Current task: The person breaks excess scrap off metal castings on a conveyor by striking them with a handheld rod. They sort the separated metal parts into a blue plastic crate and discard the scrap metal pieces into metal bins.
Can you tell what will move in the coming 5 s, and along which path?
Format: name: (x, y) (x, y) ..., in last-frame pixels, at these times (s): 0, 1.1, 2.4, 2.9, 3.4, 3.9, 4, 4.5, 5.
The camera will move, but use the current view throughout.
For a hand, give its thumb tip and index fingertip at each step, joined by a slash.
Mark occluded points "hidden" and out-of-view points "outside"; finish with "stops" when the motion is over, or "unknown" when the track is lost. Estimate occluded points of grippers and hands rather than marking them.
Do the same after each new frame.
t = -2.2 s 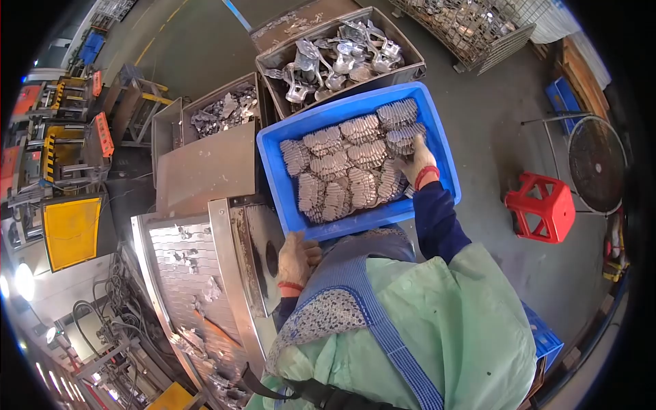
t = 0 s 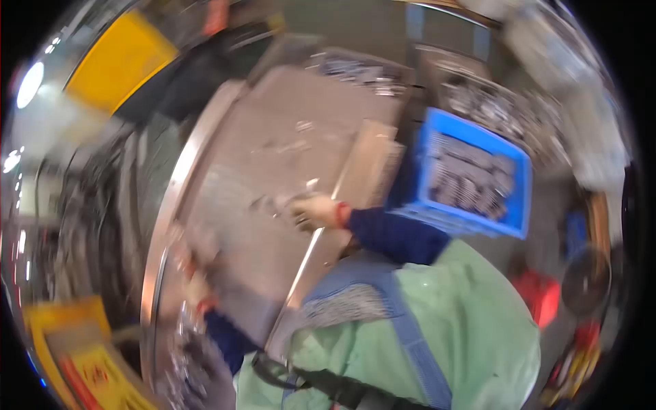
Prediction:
orange rod: (182, 256) (213, 277) (201, 258) (185, 226) (190, 236) (237, 260) (232, 256) (251, 263) (251, 263)
finned metal casting: hidden (244, 243) (250, 238) (256, 244) (259, 246) (255, 242) (257, 242) (374, 202) (512, 228)
metal runner scrap with flat plate: hidden (233, 212) (242, 203) (246, 211) (250, 212) (260, 204) (262, 200) (404, 164) (527, 239)
left hand: (195, 266)/(192, 262) (240, 283)/(227, 272) (225, 279)/(228, 282) (198, 248)/(197, 249) (204, 259)/(208, 264) (242, 280)/(238, 282) (238, 268)/(229, 270) (371, 185)/(355, 178) (526, 227)/(516, 213)
right hand: (294, 215)/(291, 211) (287, 225)/(256, 210) (284, 212)/(271, 213) (288, 216)/(276, 217) (293, 221)/(279, 219) (301, 231)/(289, 223) (307, 229)/(295, 223) (420, 217)/(426, 182) (517, 247)/(505, 260)

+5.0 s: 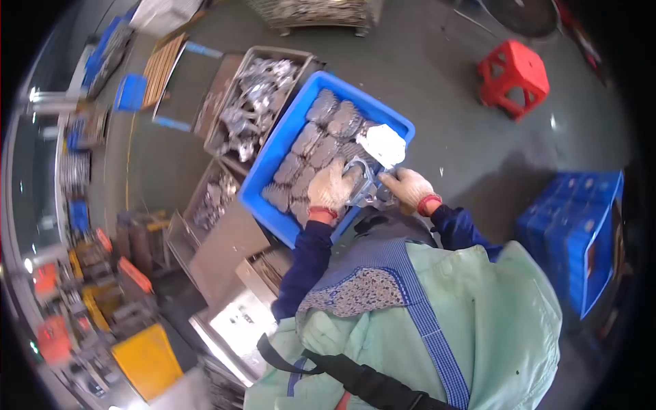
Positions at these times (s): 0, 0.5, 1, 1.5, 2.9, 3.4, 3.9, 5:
orange rod: (299, 364) (299, 364) (299, 364) (299, 364) (299, 364) (299, 364) (299, 364) (275, 376)
finned metal casting: (356, 180) (352, 180) (294, 178) (290, 257) (299, 141) (301, 138) (298, 138) hidden
metal runner scrap with flat plate: (382, 155) (379, 162) (353, 113) (217, 133) hidden hidden hidden hidden
left hand: (357, 169)/(343, 165) (355, 163)/(345, 172) (281, 162)/(296, 175) (267, 254)/(286, 254) (281, 221)/(299, 219) (290, 235)/(306, 234) (286, 265)/(298, 260) (290, 375)/(291, 369)
right hand: (380, 180)/(396, 187) (376, 174)/(392, 187) (342, 134)/(353, 142) (228, 138)/(232, 131) (300, 139)/(297, 144) (299, 136)/(299, 141) (303, 160)/(301, 148) (279, 334)/(282, 334)

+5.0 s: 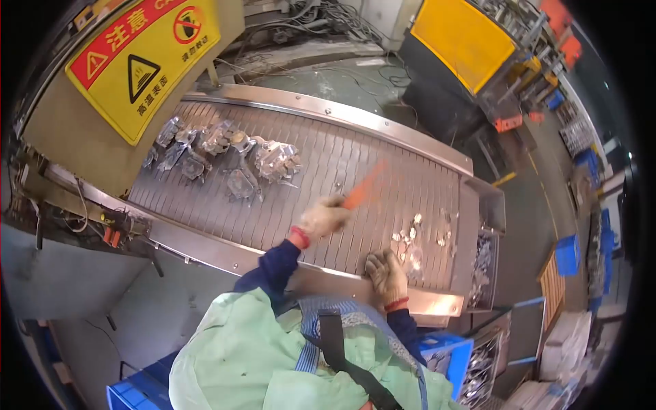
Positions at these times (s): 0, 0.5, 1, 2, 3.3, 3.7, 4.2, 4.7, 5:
orange rod: (364, 187) (320, 161) (314, 180) (354, 185) (351, 184) (354, 178) (353, 213) (364, 196) (336, 211)
finned metal casting: (242, 184) (255, 189) (349, 216) (368, 209) (431, 234) (432, 229) (432, 224) (435, 228) (440, 240)
metal runner scrap with flat plate: (269, 159) (278, 158) (350, 181) (384, 187) (389, 234) (387, 227) (389, 218) (397, 211) (400, 226)
left hand: (350, 213)/(348, 212) (312, 181)/(305, 175) (308, 210)/(311, 205) (341, 216)/(328, 216) (339, 214)/(334, 210) (336, 214)/(331, 206) (341, 232)/(333, 225) (350, 231)/(347, 216) (333, 236)/(322, 235)
right hand: (391, 252)/(385, 249) (383, 250)/(380, 246) (354, 241)/(358, 213) (352, 214)/(357, 201) (439, 246)/(455, 226) (450, 232)/(450, 217) (458, 224)/(448, 213) (459, 232)/(448, 220) (463, 250)/(452, 235)

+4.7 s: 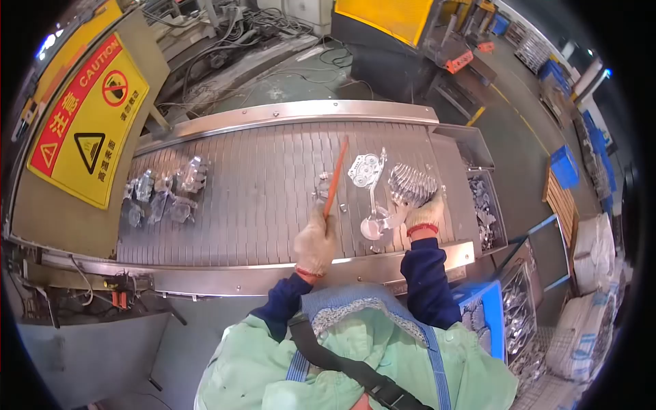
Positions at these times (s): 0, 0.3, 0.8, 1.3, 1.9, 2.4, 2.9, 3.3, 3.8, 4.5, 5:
orange rod: (335, 179) (315, 203) (328, 209) (333, 215) stops
finned metal casting: (412, 184) (418, 194) (352, 252) (442, 295) (466, 375) (454, 374) (453, 371) (471, 359) (465, 320) (465, 323) (474, 351)
metal runner scrap with flat plate: (369, 182) (376, 195) (392, 229) (477, 276) (467, 391) (449, 391) (446, 389) (450, 395) (538, 310) hidden hidden
left hand: (329, 217)/(322, 204) (317, 228)/(307, 231) (349, 222)/(359, 227) (451, 297)/(454, 282) (473, 376)/(472, 368) (461, 381)/(458, 370) (456, 378)/(453, 365) (484, 359)/(471, 350) (484, 304)/(467, 308) (477, 311)/(467, 314) (485, 333)/(467, 346)
right hand: (440, 179)/(426, 172) (451, 196)/(435, 185) (347, 272)/(351, 263) (478, 303)/(492, 291) (457, 396)/(448, 395) (451, 393)/(432, 394) (449, 384)/(433, 387) (452, 392)/(435, 394) (532, 316)/(527, 319) (516, 318)/(521, 311) (473, 360)/(482, 353)

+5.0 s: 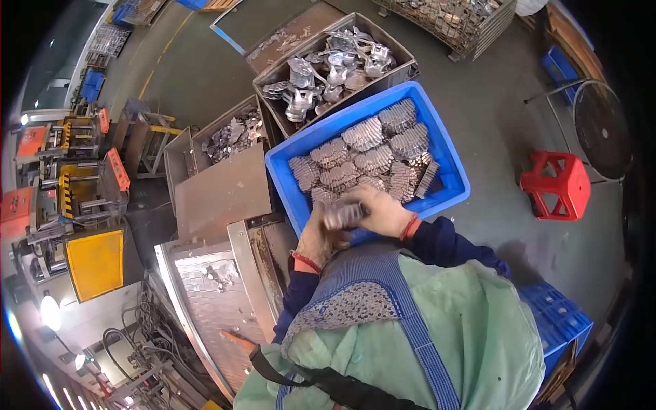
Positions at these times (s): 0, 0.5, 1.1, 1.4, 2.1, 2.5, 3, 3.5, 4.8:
orange rod: (239, 341) (239, 341) (239, 341) (239, 341) (233, 337) (222, 379) (237, 387) (232, 381) (226, 389)
finned metal casting: (343, 214) (327, 157) (323, 154) (320, 156) hidden hidden hidden hidden hidden
finned metal casting: hidden hidden hidden hidden (269, 403) (269, 403) (270, 396) (254, 354) (265, 345)
metal runner scrap with flat plate: hidden hidden hidden hidden (251, 397) (251, 397) (254, 401) (239, 366) (240, 352)
left hand: (316, 203)/(344, 211) (299, 242)/(315, 240) (296, 269)/(312, 263) (297, 283)/(309, 278) (251, 335)/(247, 338) (237, 375)/(236, 374) (240, 380)/(241, 379) (247, 372)/(247, 367) (247, 385)/(248, 385)
right hand: (354, 220)/(347, 198) (328, 156)/(322, 160) (309, 160)/(321, 156) (303, 167)/(314, 155) (299, 164)/(301, 161) (239, 297)/(242, 289) (240, 343)/(237, 333) (256, 350)/(251, 357) (261, 347)/(257, 343)

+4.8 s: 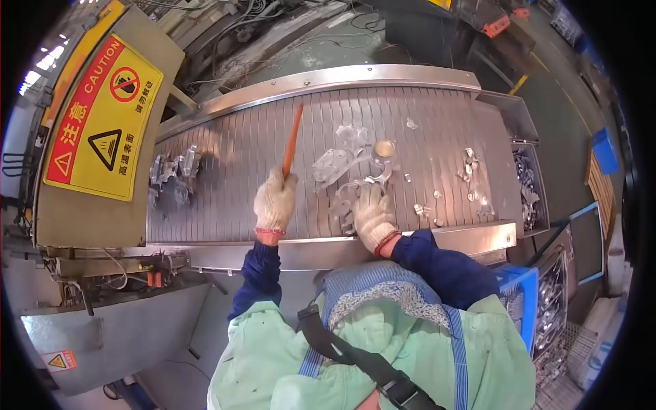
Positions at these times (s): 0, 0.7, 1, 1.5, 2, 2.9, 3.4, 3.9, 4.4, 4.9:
orange rod: (292, 141) (303, 153) (305, 167) (333, 148) (303, 131) (330, 178) (334, 186) stops
finned metal casting: (354, 208) (347, 197) (344, 189) (361, 183) (371, 181) (392, 171) (501, 314) (479, 364) (475, 356) (482, 350)
metal runner scrap with flat plate: (343, 165) (349, 157) (350, 149) (387, 149) (402, 149) (427, 170) (525, 324) (475, 387) (472, 379) (469, 380)
left hand: (292, 178)/(284, 172) (299, 182)/(291, 178) (305, 190)/(297, 184) (327, 183)/(319, 172) (334, 187)/(327, 180) (390, 196)/(378, 189) (504, 309)/(506, 293) (485, 374)/(490, 363) (486, 370)/(484, 353) (499, 362)/(489, 347)
right hand: (361, 211)/(363, 201) (353, 213)/(347, 185) (356, 197)/(352, 173) (373, 173)/(381, 167) (387, 174)/(393, 169) (395, 196)/(405, 190) (513, 349)/(517, 349) (470, 390)/(457, 387) (473, 379)/(456, 379) (472, 378)/(458, 378)

